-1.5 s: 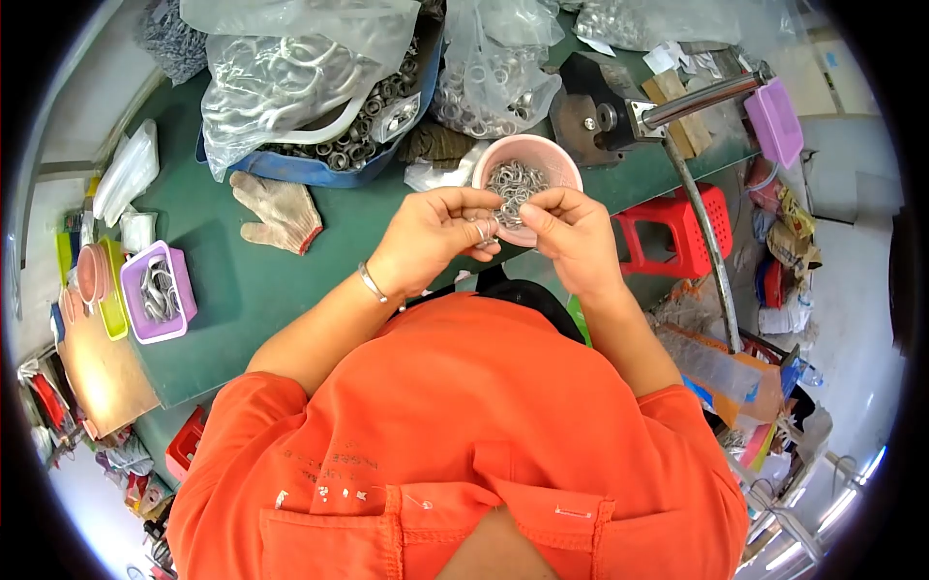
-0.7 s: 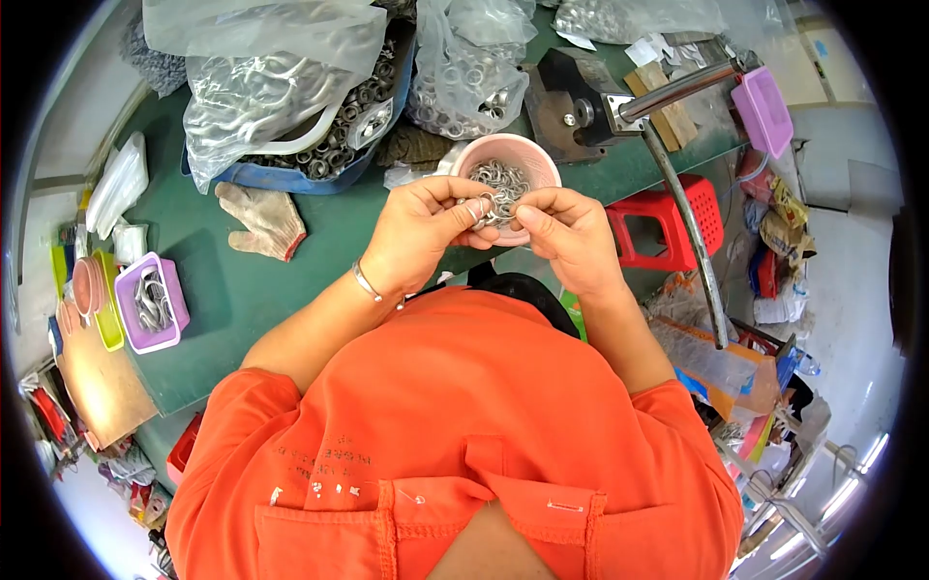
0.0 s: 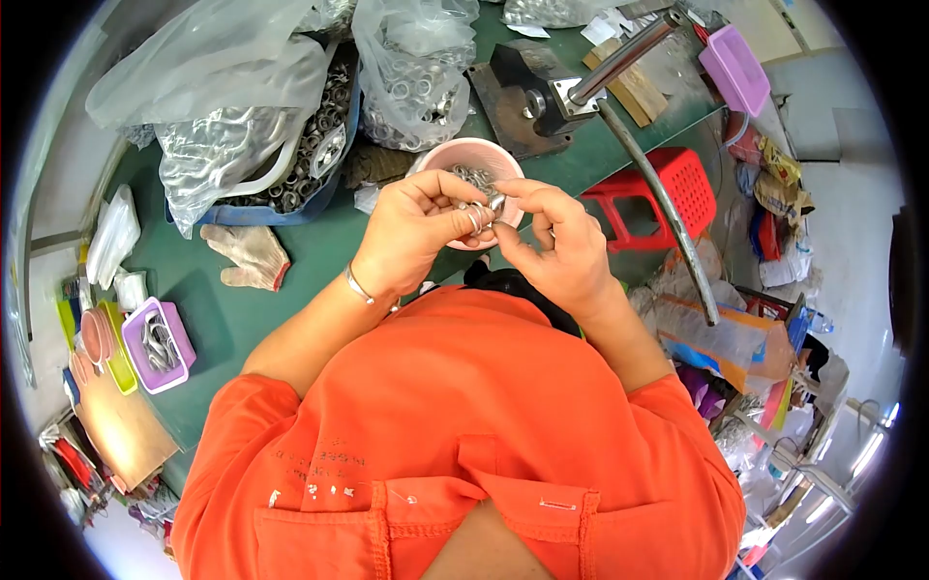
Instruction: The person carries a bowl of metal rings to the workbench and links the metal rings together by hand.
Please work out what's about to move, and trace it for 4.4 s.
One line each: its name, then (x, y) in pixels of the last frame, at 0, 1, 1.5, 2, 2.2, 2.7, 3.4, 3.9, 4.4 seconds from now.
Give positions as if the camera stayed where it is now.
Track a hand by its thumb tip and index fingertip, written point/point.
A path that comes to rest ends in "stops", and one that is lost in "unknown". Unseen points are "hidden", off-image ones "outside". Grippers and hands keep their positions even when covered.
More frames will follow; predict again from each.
bunch of linked metal rings: (478, 217) (486, 196) (480, 204) (512, 206) (498, 194) (516, 179) (485, 179) (553, 146) (490, 190)
single silver metal ring: (496, 203) (590, 128) (671, 20) (651, 38) stops
long steel press lever: (666, 206) (666, 206) (666, 206) (666, 206) (666, 206) (724, 120) outside (669, 209) outside
left hand: (479, 208)/(480, 199) (493, 186)/(489, 177) (485, 196)/(482, 186) (517, 201)/(514, 192) (502, 188)/(501, 178) (518, 169)/(516, 164) (492, 170)/(480, 164) (561, 140)/(552, 134) (497, 186)/(484, 177)
right hand: (504, 225)/(528, 198) (607, 150)/(617, 120) (689, 42)/outside (664, 56)/(666, 14) (723, 171)/(731, 130) (742, 120)/(745, 107) outside (671, 216)/(685, 198) outside

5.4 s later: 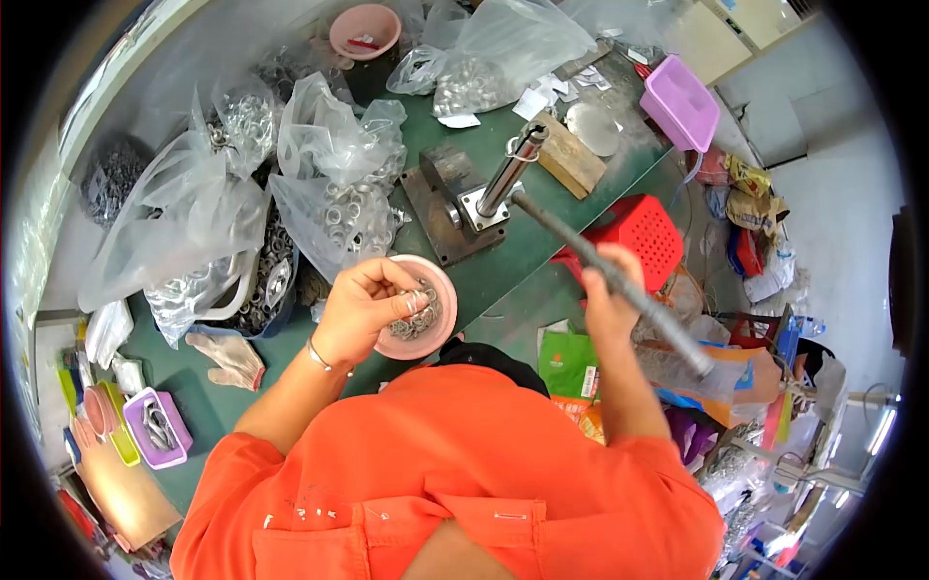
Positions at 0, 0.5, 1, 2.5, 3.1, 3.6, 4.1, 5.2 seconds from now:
bunch of linked metal rings: (414, 303) (378, 331) (432, 228) (465, 150) (500, 151) (512, 120) (420, 276) (348, 388)
single silver metal ring: (521, 149) (521, 149) (521, 149) (521, 149) (523, 156) (539, 124) (543, 142) (531, 140)
long steel press lever: (610, 275) (468, 90) (605, 283) (625, 257) (582, 292) stops
left hand: (423, 299)/(411, 292) (385, 330)/(373, 320) (435, 218)/(425, 215) (467, 140)/(462, 138) (507, 148)/(504, 135) (516, 113)/(514, 97) (419, 272)/(427, 246) (347, 383)/(350, 369)
right hand: (582, 269)/(603, 249) (443, 81)/(465, 82) (580, 271)/(585, 268) (596, 244)/(603, 238) (551, 247)/(565, 228) (532, 143)/(550, 109) (525, 176)/(550, 140) (546, 142)/(521, 125)

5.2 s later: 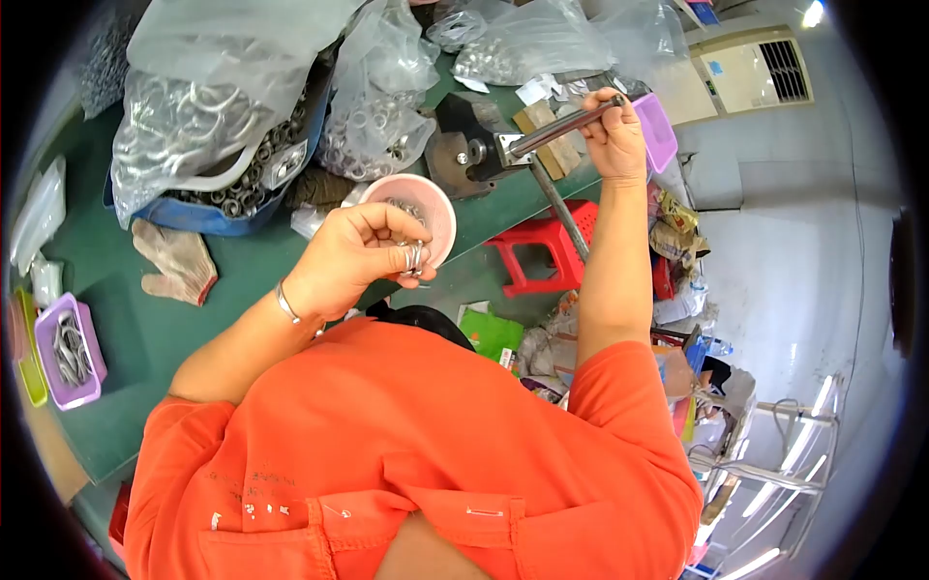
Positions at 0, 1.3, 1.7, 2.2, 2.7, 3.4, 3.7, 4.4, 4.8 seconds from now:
bunch of linked metal rings: (415, 260) (380, 240) (386, 262) (342, 270) (330, 283) (393, 261) (392, 265) (378, 296) (382, 295)
single silver metal ring: (602, 107) hidden (405, 249) hidden hidden hidden hidden hidden hidden
single silver metal ring: hidden hidden hidden hidden hidden (402, 250) (409, 261) (392, 299) (399, 294)
left hand: (421, 251)/(420, 239) (382, 232)/(385, 223) (387, 253)/(391, 236) (342, 264)/(349, 255) (332, 274)/(333, 270) (395, 260)/(397, 248) (392, 258)/(397, 254) (378, 297)/(386, 284) (382, 294)/(391, 283)
right hand: (618, 111)/(601, 95) (494, 195)/(502, 184) (419, 248)/(412, 245) (435, 262)/(435, 261) (407, 232)/(408, 228) (410, 243)/(409, 239) (421, 259)/(414, 261) (405, 297)/(397, 304) (409, 300)/(401, 302)

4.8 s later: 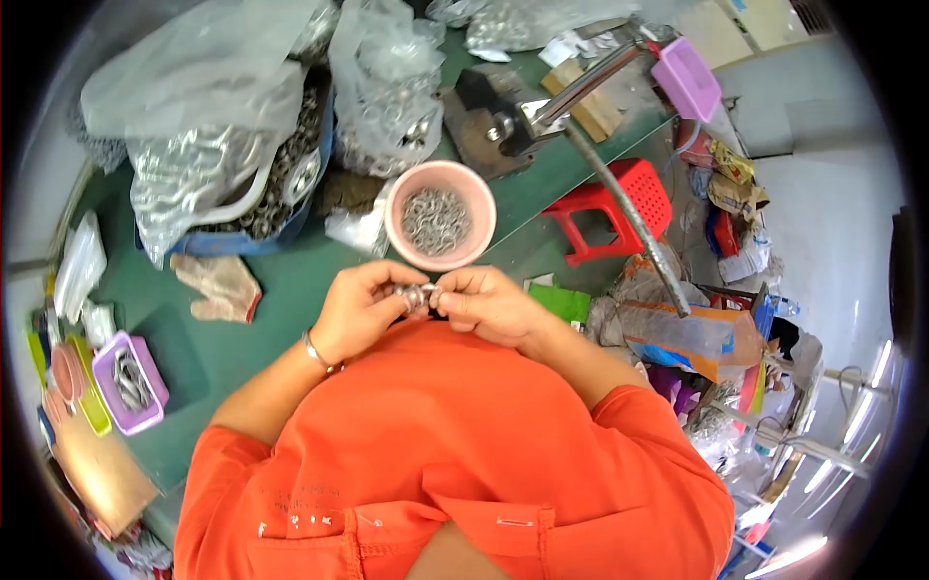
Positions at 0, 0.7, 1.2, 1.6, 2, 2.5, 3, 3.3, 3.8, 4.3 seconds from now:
bunch of linked metal rings: (414, 297) (441, 292) (448, 274) (455, 266) (460, 271) (450, 255) (421, 262) (381, 267) (380, 267) (393, 266)
single silver metal ring: (431, 294) (457, 292) hidden hidden hidden (461, 248) (432, 256) (459, 232) (450, 227) (462, 228)
left hand: (413, 296)/(422, 284) (434, 292)/(447, 282) (453, 275)/(459, 265) (462, 267)/(463, 264) (463, 264)/(458, 264) (451, 250)/(452, 243) (416, 256)/(420, 253) (374, 258)/(377, 258) (373, 258)/(377, 257) (387, 257)/(389, 255)
right hand: (443, 300)/(434, 303) (464, 301)/(454, 305) (471, 280)/(466, 272) (473, 272)/(469, 255) (471, 286)/(475, 270) (471, 250)/(462, 240) (449, 259)/(438, 242) (485, 228)/(457, 207) (485, 235)/(451, 209) (469, 223)/(456, 209)

